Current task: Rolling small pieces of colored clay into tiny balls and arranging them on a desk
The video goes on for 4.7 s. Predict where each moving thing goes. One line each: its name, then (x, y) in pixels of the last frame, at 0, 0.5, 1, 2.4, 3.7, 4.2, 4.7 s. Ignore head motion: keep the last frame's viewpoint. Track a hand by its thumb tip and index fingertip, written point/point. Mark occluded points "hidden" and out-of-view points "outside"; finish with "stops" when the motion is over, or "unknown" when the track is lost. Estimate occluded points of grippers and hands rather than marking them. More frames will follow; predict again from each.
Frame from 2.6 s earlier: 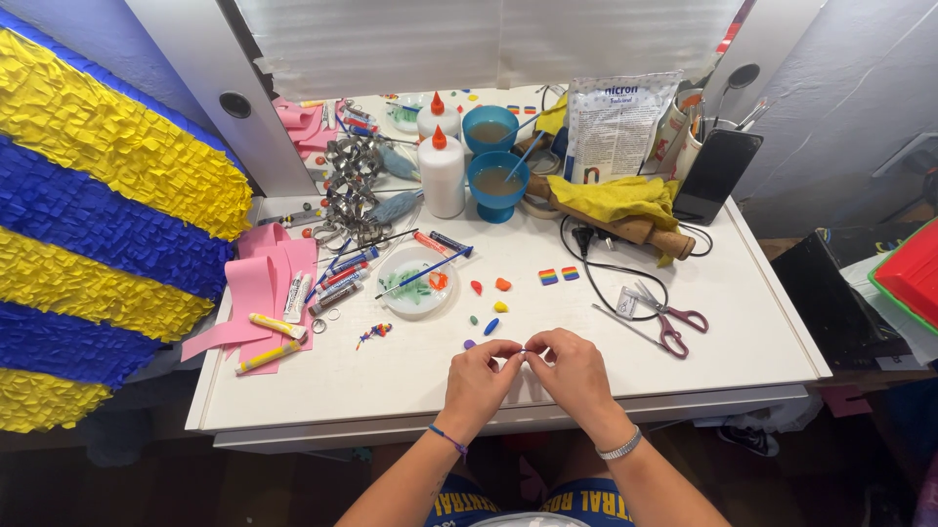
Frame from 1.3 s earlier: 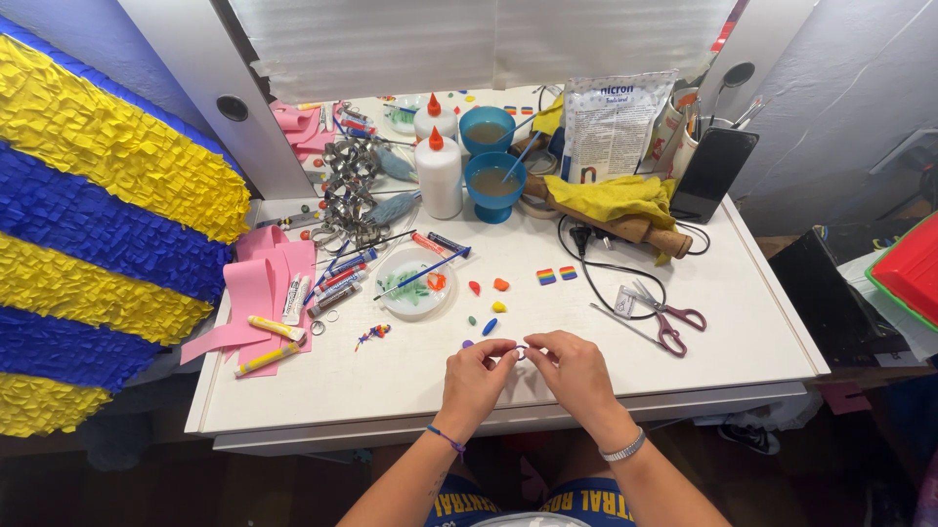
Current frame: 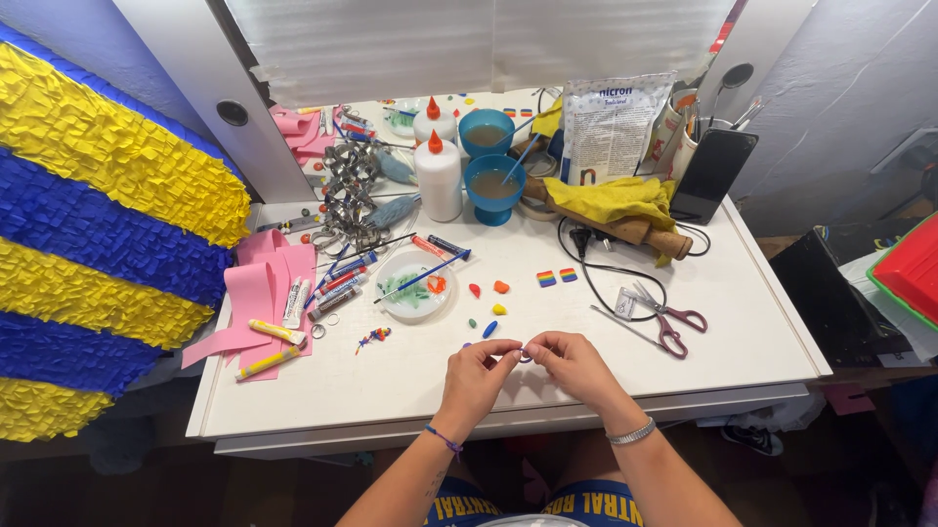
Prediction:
purple clay ring: (525, 356) (522, 352) (520, 353) (508, 355) (502, 353) stops
left hand: (515, 355)/(521, 347) (514, 355)/(518, 347) (513, 355)/(517, 347) (499, 355)/(501, 348) (486, 355)/(488, 348) (472, 341)/(469, 333) (486, 331)/(484, 327)
right hand: (529, 348)/(526, 358) (531, 346)/(527, 350) (527, 344)/(526, 347) (530, 348)/(526, 344) (513, 356)/(512, 347) (515, 355)/(512, 347) (520, 335)/(517, 324)

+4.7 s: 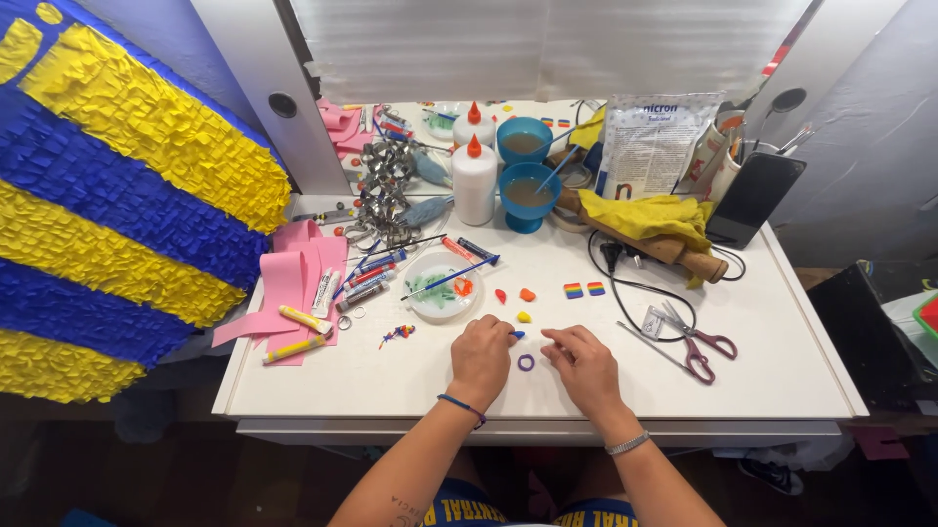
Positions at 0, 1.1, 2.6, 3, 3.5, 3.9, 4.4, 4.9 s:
blue clay lump: (517, 334) (537, 347) (515, 327) (506, 333) stops
left hand: (510, 339)/(508, 335) (536, 341)/(539, 347) (515, 320)/(517, 330) (459, 309)/(476, 319) (467, 309)/(481, 325) (472, 318)/(486, 328) (482, 329)/(488, 332) (508, 331)/(507, 338)
right hand: (544, 347)/(543, 336) (538, 343)/(538, 340) (514, 323)/(513, 321) (527, 317)/(524, 316) (507, 328)/(506, 324) (507, 329)/(508, 332) (511, 325)/(507, 317) (504, 334)/(502, 328)

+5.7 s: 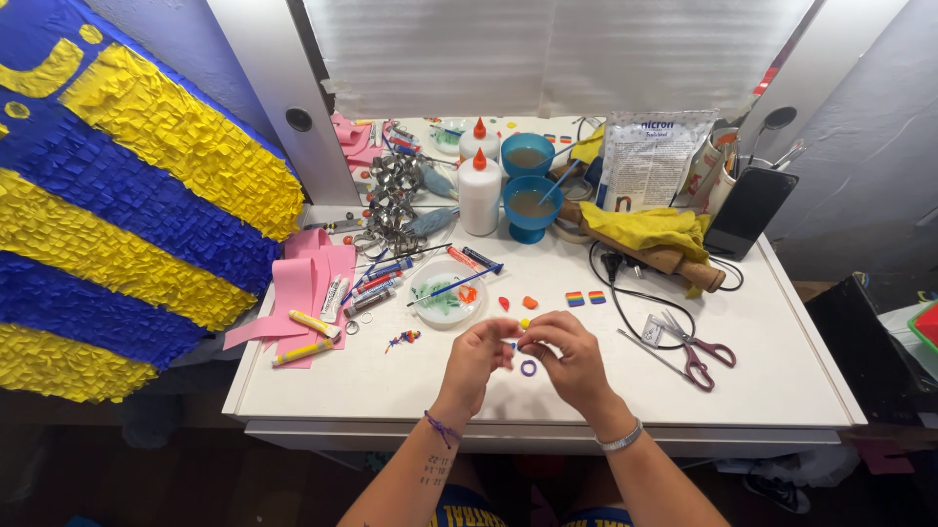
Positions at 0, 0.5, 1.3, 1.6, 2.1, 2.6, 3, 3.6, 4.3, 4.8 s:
left hand: (503, 318)/(518, 324) (480, 324)/(501, 330) (512, 343)/(516, 348) (457, 317)/(475, 336) (468, 327)/(485, 340) (478, 329)/(491, 328) (500, 337)/(504, 341) (485, 332)/(482, 332) (498, 341)/(498, 335) (499, 334)/(498, 332)
right hand: (520, 344)/(520, 342) (510, 363)/(511, 363) (545, 338)/(542, 342) (510, 340)/(512, 338) (512, 340)/(512, 336) (517, 337)/(514, 333) (496, 347)/(494, 339) (509, 342)/(508, 334) (504, 328)/(504, 331) (498, 328)/(502, 329)

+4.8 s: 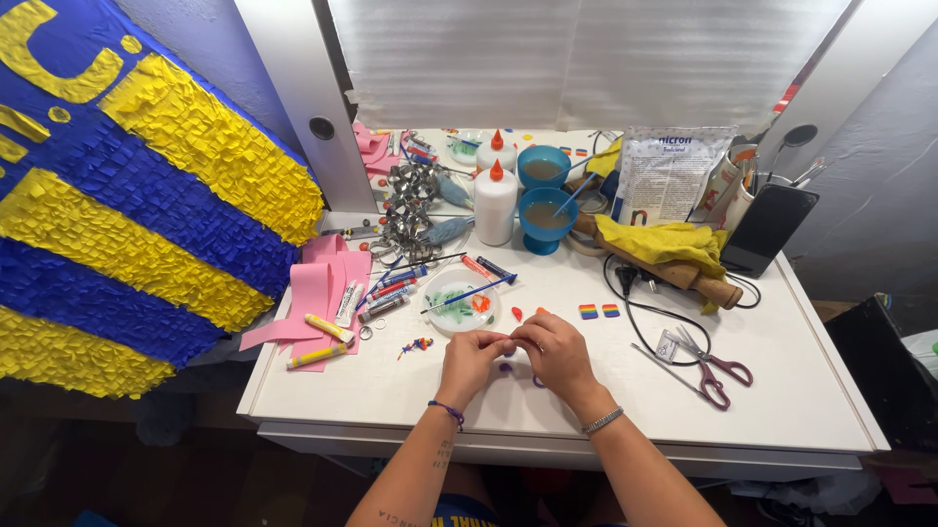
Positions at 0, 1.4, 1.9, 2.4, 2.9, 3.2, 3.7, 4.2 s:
left hand: (512, 342)/(511, 340) (489, 330)/(499, 329) (483, 325)/(485, 334) (501, 337)/(498, 344) (503, 337)/(506, 337) (505, 341)/(511, 339) (523, 357)/(519, 368) (561, 397)/(552, 403)
right hand: (512, 336)/(516, 337) (513, 347)/(514, 338) (518, 343)/(521, 332) (526, 341)/(532, 343) (560, 361)/(558, 358) (571, 365)/(562, 364) (587, 407)/(592, 438) (555, 407)/(551, 378)

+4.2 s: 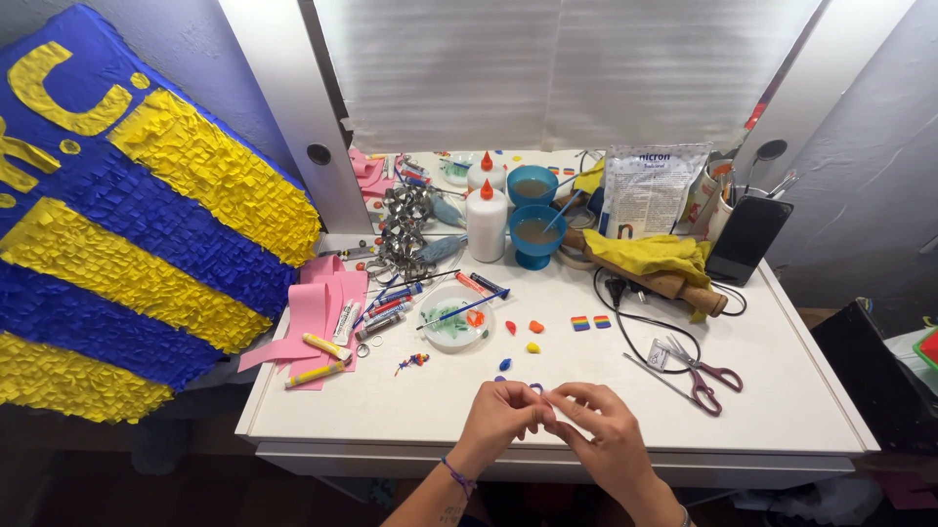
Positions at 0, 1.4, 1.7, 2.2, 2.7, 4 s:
left hand: (555, 412)/(546, 418) (464, 339)/(535, 319) (462, 338)/(529, 313) (473, 328)/(540, 306) (470, 335)/(536, 309) (459, 349)/(484, 286)
right hand: (549, 421)/(543, 393) (557, 462)/(522, 390) (560, 475)/(522, 399) (579, 428)/(538, 360) (562, 423)/(528, 365) (541, 467)/(523, 365)

